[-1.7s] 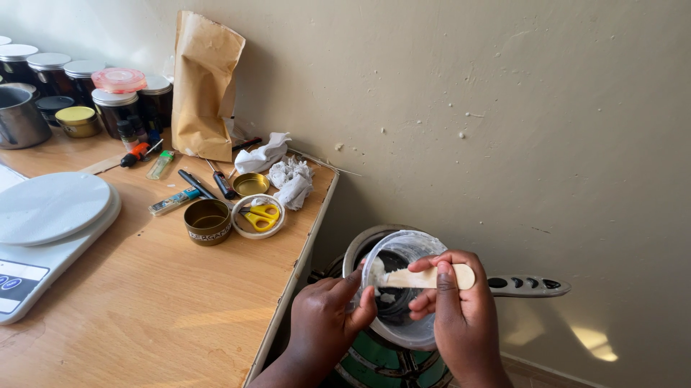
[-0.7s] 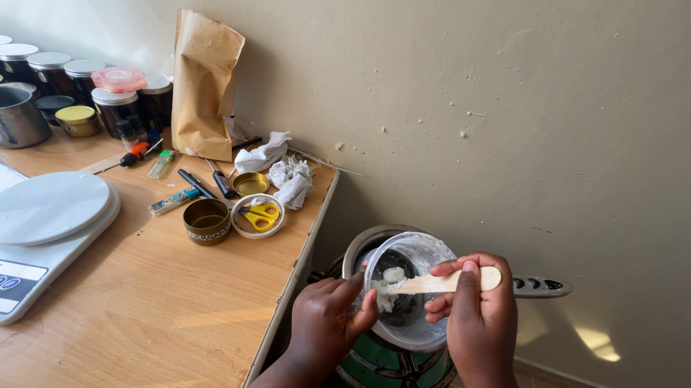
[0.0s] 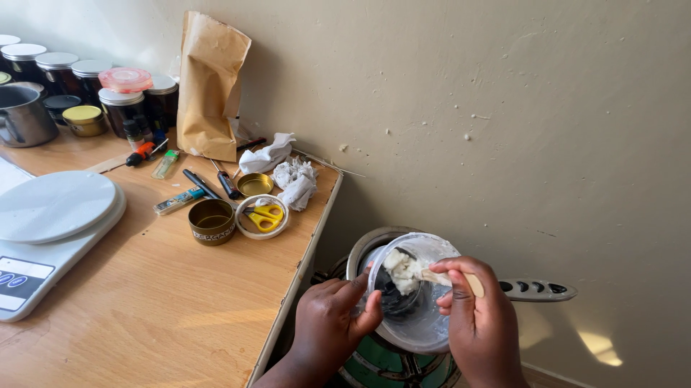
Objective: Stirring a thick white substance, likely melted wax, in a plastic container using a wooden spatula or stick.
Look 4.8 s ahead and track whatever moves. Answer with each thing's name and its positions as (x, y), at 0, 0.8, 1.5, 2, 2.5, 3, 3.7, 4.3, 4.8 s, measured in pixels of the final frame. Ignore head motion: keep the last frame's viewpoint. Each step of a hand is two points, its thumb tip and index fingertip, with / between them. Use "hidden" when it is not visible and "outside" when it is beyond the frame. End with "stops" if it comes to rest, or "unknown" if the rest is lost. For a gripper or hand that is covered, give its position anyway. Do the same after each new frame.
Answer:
flat wooden spatula: (441, 278) (435, 286) (434, 281) (444, 271) (424, 282) (435, 285) (424, 285) (460, 275) (439, 277)
right hand: (459, 275)/(441, 269) (448, 276)/(434, 277) (464, 270)/(455, 267) (459, 271)/(446, 262) (441, 270)/(431, 270) (433, 281)/(418, 286) (441, 271)/(428, 274) (478, 270)/(465, 265) (472, 268)/(460, 264)

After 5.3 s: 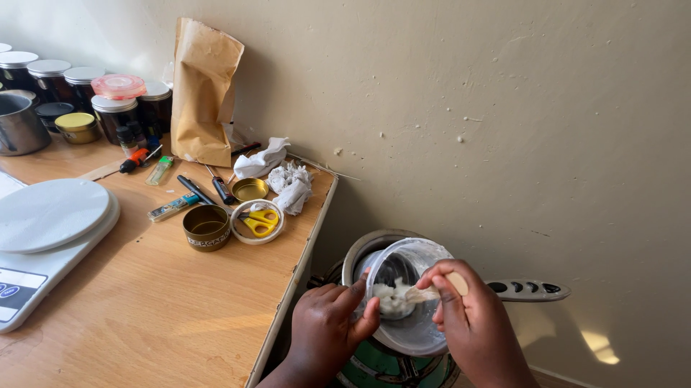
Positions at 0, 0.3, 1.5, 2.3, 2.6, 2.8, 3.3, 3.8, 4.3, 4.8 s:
flat wooden spatula: (428, 292) (449, 288) (443, 272) (448, 282) (432, 274) (416, 289) (437, 274) (428, 289) (443, 287) (431, 279)
right hand: (442, 278)/(426, 287) (442, 285)/(426, 274) (473, 270)/(460, 267) (451, 287)/(433, 280) (456, 272)/(444, 266) (432, 273)/(421, 277) (458, 272)/(444, 268) (447, 271)/(435, 276) (446, 292)/(421, 289) (453, 269)/(442, 269)

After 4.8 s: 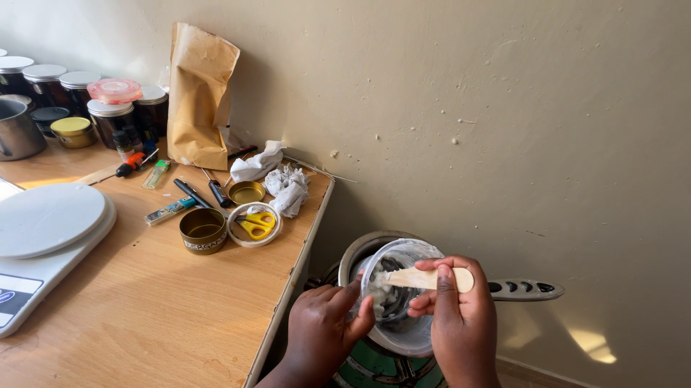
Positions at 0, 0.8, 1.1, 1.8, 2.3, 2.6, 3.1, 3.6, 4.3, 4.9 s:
flat wooden spatula: (425, 279) (424, 275) (420, 285) (421, 269) (435, 272) (410, 302) (427, 277) (443, 276) (406, 292) (431, 271)
right hand: (448, 269)/(436, 269) (440, 275)/(426, 269) (443, 269)/(431, 273) (449, 285)/(436, 281) (466, 268)/(456, 266) (416, 286)/(405, 296) (450, 294)/(438, 287) (471, 270)/(461, 268) (421, 278)/(412, 281) (450, 268)/(439, 264)

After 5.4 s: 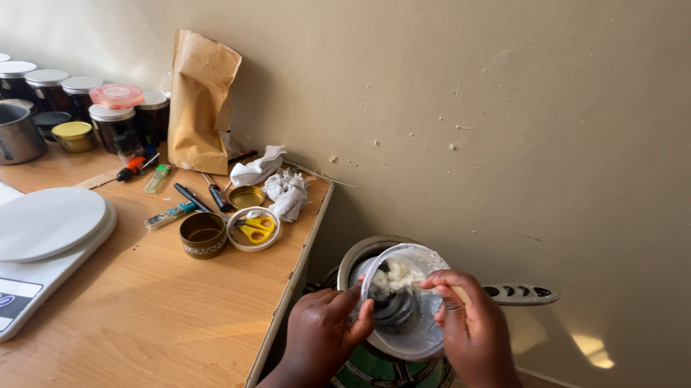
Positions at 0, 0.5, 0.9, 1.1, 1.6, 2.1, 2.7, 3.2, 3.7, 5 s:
flat wooden spatula: (441, 287) (418, 298) (414, 285) (415, 300) (430, 288) (438, 291) (411, 292) (421, 282) (436, 288) (409, 302)
left hand: (371, 302)/(364, 288) (370, 303)/(361, 295) (369, 302)/(358, 304) (369, 301)/(357, 302) (371, 303)/(363, 292) (369, 302)/(358, 302) (370, 302)/(355, 310) (368, 302)/(359, 301) (371, 305)/(364, 293) (372, 304)/(361, 300)
right hand: (444, 289)/(432, 289) (432, 281)/(420, 287) (432, 281)/(419, 281) (432, 280)/(420, 287) (445, 277)/(433, 280) (436, 293)/(416, 294) (429, 278)/(417, 283) (439, 283)/(428, 278) (439, 292)/(425, 285) (421, 294)/(409, 299)

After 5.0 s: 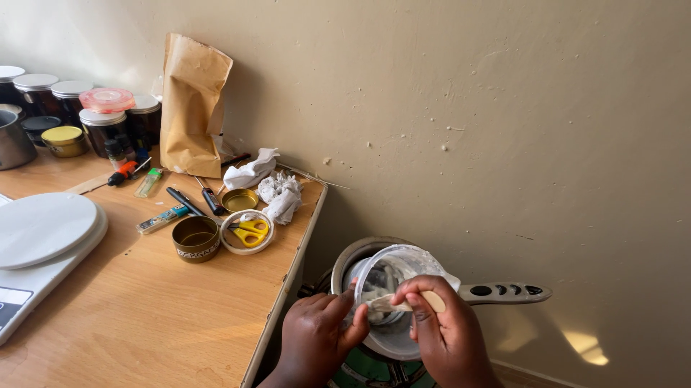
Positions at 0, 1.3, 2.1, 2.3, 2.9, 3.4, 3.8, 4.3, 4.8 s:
flat wooden spatula: (403, 302) (404, 274) (411, 283) (408, 297) (404, 297) (411, 285) (423, 291) (407, 292) (411, 281)
left hand: (366, 305)/(356, 301) (363, 302)/(356, 299) (365, 305)/(355, 303) (365, 304)/(352, 306) (365, 305)/(358, 289) (365, 304)/(351, 305) (365, 304)/(358, 291) (364, 303)/(350, 311) (364, 304)/(348, 313)
right hand: (414, 293)/(403, 298) (426, 288)/(411, 285) (432, 276)/(421, 274) (421, 280)/(411, 286) (421, 282)/(409, 287) (431, 278)/(423, 277) (437, 278)/(426, 281) (429, 279)/(420, 279) (430, 279)/(422, 276)

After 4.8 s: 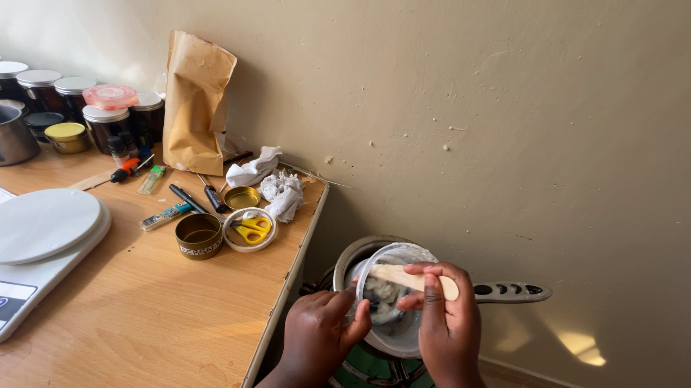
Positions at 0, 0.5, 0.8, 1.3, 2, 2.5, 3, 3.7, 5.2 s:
flat wooden spatula: (413, 280) (432, 290) (443, 274) (411, 246) (464, 216) (468, 242) (435, 238) (525, 213) (482, 255)
left hand: (366, 302)/(350, 312) (365, 300)/(356, 297) (363, 300)/(355, 294) (357, 298)/(354, 295) (362, 299)/(342, 319) (360, 300)/(352, 294) (358, 298)/(353, 294) (355, 297)/(350, 289) (360, 297)/(353, 288)
right hand: (432, 278)/(424, 275) (433, 289)/(419, 288) (461, 272)/(457, 269) (419, 219)/(414, 226) (493, 175)/(490, 182) (510, 207)/(493, 209) (459, 205)/(453, 214) (620, 183)/(586, 193) (506, 234)/(505, 228)

